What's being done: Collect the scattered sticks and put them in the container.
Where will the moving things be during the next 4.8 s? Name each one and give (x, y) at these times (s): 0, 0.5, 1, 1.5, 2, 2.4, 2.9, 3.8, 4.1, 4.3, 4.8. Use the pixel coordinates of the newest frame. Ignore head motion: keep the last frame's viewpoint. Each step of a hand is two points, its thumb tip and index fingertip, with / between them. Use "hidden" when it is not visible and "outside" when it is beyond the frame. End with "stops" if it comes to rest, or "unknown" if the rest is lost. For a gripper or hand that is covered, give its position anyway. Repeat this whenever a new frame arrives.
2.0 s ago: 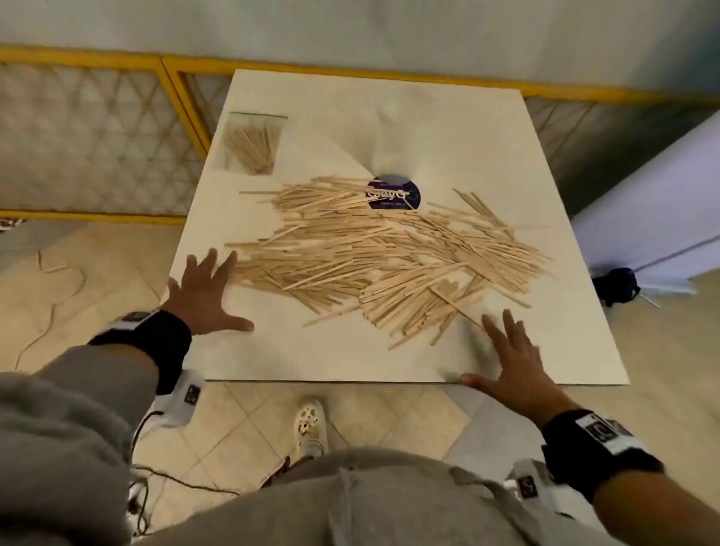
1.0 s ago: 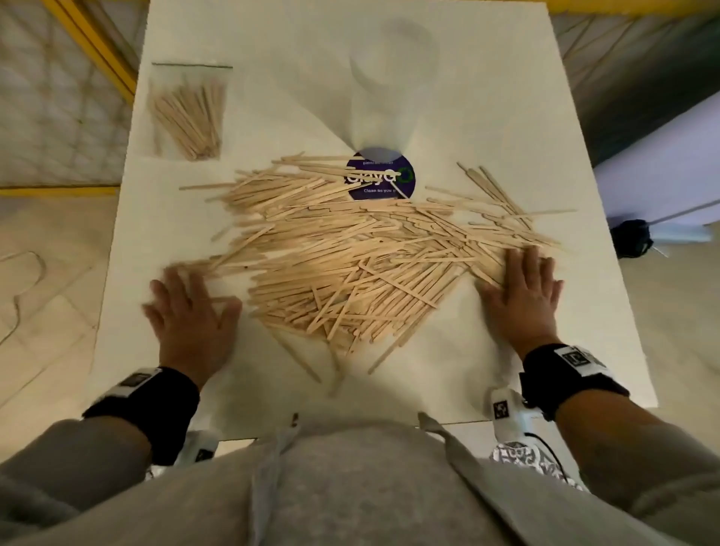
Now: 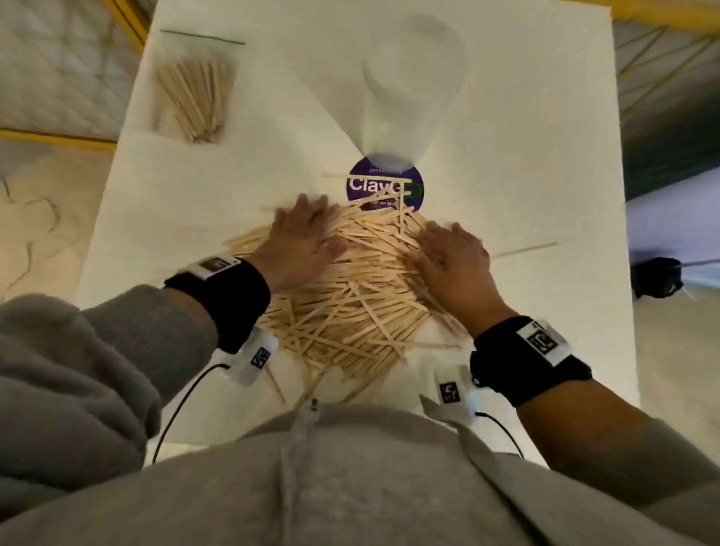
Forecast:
pile of wooden sticks: (360, 287) (318, 299) (328, 309) (358, 306) stops
bundle of wooden sticks: hidden hidden (339, 238) (341, 214) (346, 163) (356, 164) (318, 135) (432, 80) (404, 52) (367, 144) (446, 3)
left hand: (346, 242)/(337, 209) (267, 259)/(251, 217) (301, 250)/(303, 223) (267, 230)/(265, 226) (352, 187)/(350, 190) (390, 165)/(386, 161) (324, 113)/(333, 125) (372, 181)/(366, 175) (305, 147)/(363, 180) (333, 165)/(366, 171) (307, 229)/(289, 204)
right hand: (410, 249)/(419, 230) (343, 226)/(359, 190) (371, 261)/(369, 226) (406, 243)/(394, 229) (363, 205)/(354, 198) (367, 209)/(351, 186) (363, 221)/(358, 209) (408, 60)/(412, 61) (359, 21)/(379, 8) (323, 136)/(337, 115) outside

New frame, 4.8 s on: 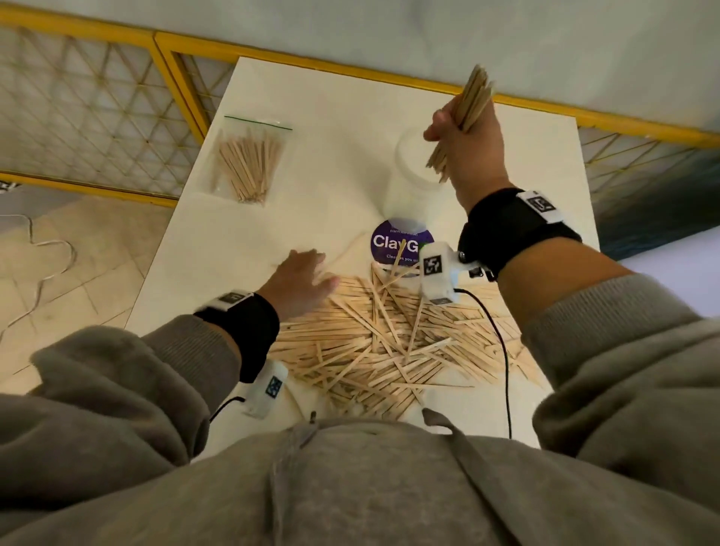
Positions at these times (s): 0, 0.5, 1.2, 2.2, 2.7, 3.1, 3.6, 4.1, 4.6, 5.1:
bundle of wooden sticks: (461, 122) (410, 201) (410, 201) (410, 201) hidden hidden hidden hidden hidden hidden
bundle of wooden sticks: hidden hidden hidden (403, 240) (400, 220) (417, 210) (431, 199) (443, 200) (420, 184) (425, 168)
left hand: (339, 278)/(320, 256) (360, 348)/(354, 269) (346, 307)/(346, 277) (348, 258)/(344, 213) (388, 234)/(410, 229) (390, 247)/(378, 218) (400, 268)/(397, 275) (405, 262)/(407, 264) (398, 248)/(393, 272) (346, 237)/(382, 256)
right hand: (442, 119)/(446, 113) (471, 147)/(488, 147) (417, 308)/(412, 288) (430, 255)/(425, 256) (364, 223)/(382, 221) (407, 192)/(399, 202) (421, 172)/(408, 197) (448, 161)/(423, 190) (381, 170)/(383, 199) (387, 147)/(396, 172)

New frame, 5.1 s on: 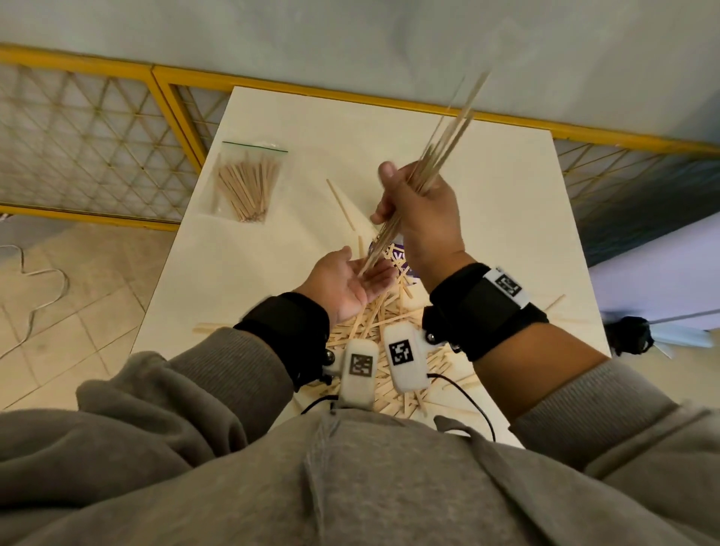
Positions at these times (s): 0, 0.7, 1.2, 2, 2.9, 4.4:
bundle of wooden sticks: (419, 182) (469, 99) (404, 218) hidden hidden hidden
bundle of wooden sticks: hidden hidden hidden hidden (361, 298) (401, 232)
left hand: (346, 250)/(381, 266) (363, 215)/(354, 206) (380, 282)/(375, 258) (330, 426)/(327, 335) (335, 319)/(330, 290) (392, 265)/(399, 263)
right hand: (384, 166)/(393, 187) (451, 87)/(453, 86) (455, 232)/(449, 230) (374, 390)/(382, 318) (389, 308)/(389, 290) (387, 223)/(390, 233)

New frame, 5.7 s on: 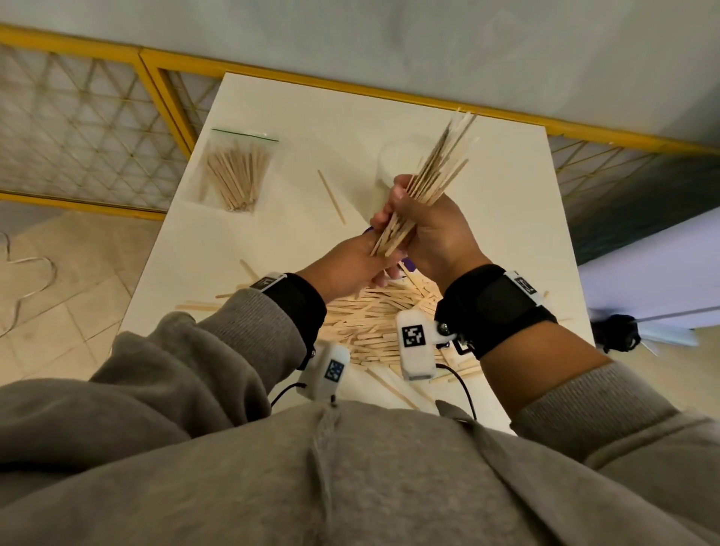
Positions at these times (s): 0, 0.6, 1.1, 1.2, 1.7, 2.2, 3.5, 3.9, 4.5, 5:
pile of wooden sticks: (377, 321) (377, 321) (377, 321) (377, 321) (377, 321) (398, 318) (380, 313) (375, 315) (374, 317) (371, 312)
bundle of wooden sticks: (422, 191) (410, 178) (407, 179) (447, 113) (410, 176) stops
left hand: (402, 252)/(404, 254) (341, 231)/(374, 249) (360, 227)/(378, 239) (346, 222)/(351, 226) (348, 254)/(347, 223) (385, 288)/(377, 261) (350, 327)/(348, 272) (334, 313)/(327, 289) (329, 302)/(327, 284) (321, 286)/(321, 276)
right hand: (393, 192)/(394, 191) (382, 166)/(393, 159) (381, 164)/(384, 165) (423, 98)/(426, 98) (511, 234)/(519, 233) (441, 280)/(450, 270) (400, 337)/(404, 261) (410, 307)/(407, 282) (407, 307)/(408, 284) (406, 290)/(403, 280)

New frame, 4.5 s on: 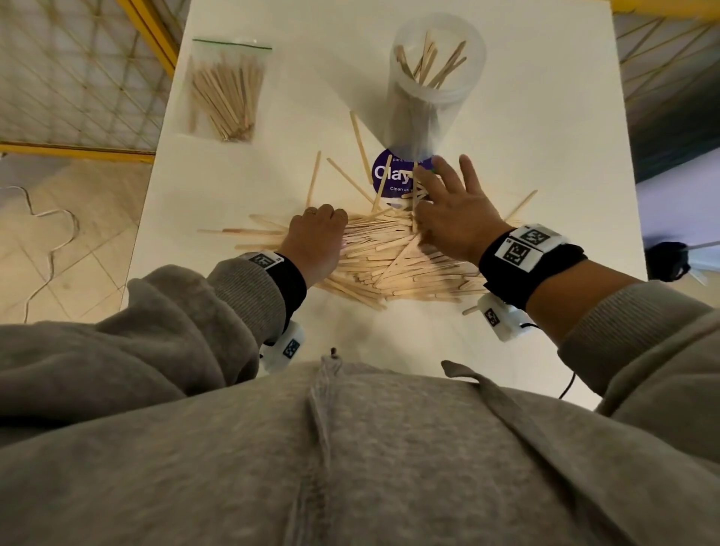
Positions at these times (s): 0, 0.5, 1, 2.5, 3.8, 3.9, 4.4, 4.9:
pile of wooden sticks: (391, 253) (388, 247) (390, 251) (390, 251) (390, 251) (390, 251) (390, 251) (411, 243)
bundle of wooden sticks: hidden (381, 212) (397, 164) (393, 158) (389, 153) (394, 152) (475, 48) (452, 85)
left hand: (341, 239)/(338, 219) (331, 220)/(330, 209) (320, 199)/(323, 196) (343, 165)/(374, 166) (376, 168)/(398, 172) (381, 165)/(405, 168) (358, 143)/(344, 147) (413, 225)/(411, 202)
right hand: (428, 241)/(430, 215) (427, 222)/(424, 210) (442, 198)/(442, 190) (371, 138)/(378, 149) (350, 147)/(364, 128) (358, 152)/(366, 147) outside (412, 212)/(420, 191)

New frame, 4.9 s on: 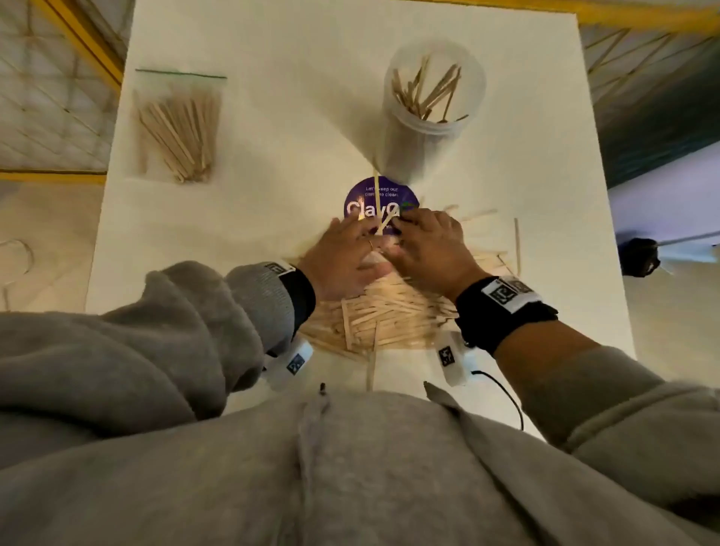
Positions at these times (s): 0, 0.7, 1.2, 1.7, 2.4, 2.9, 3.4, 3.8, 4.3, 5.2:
pile of wooden sticks: (388, 304) (359, 329) (337, 376) stops
bundle of wooden sticks: hidden (360, 276) (359, 247) (392, 182) (396, 196) (360, 207) (358, 210) (348, 216) (434, 138) (382, 188)
left hand: (391, 267)/(387, 238) (309, 297)/(312, 254) (278, 269)/(290, 249) (288, 232)/(290, 229) (340, 237)/(333, 251) (388, 208)/(371, 183) (397, 140)/(375, 66) (336, 115)/(334, 43) (405, 275)/(371, 187) (345, 221)/(375, 224)
right hand: (388, 252)/(396, 226) (403, 295)/(398, 266) (415, 266)/(408, 249) (396, 215)/(403, 208) (360, 206)/(362, 219) (334, 218)/(340, 208) (312, 235)/(331, 244) (314, 230)/(330, 232) (385, 106)/(398, 128) (334, 180)/(357, 169)

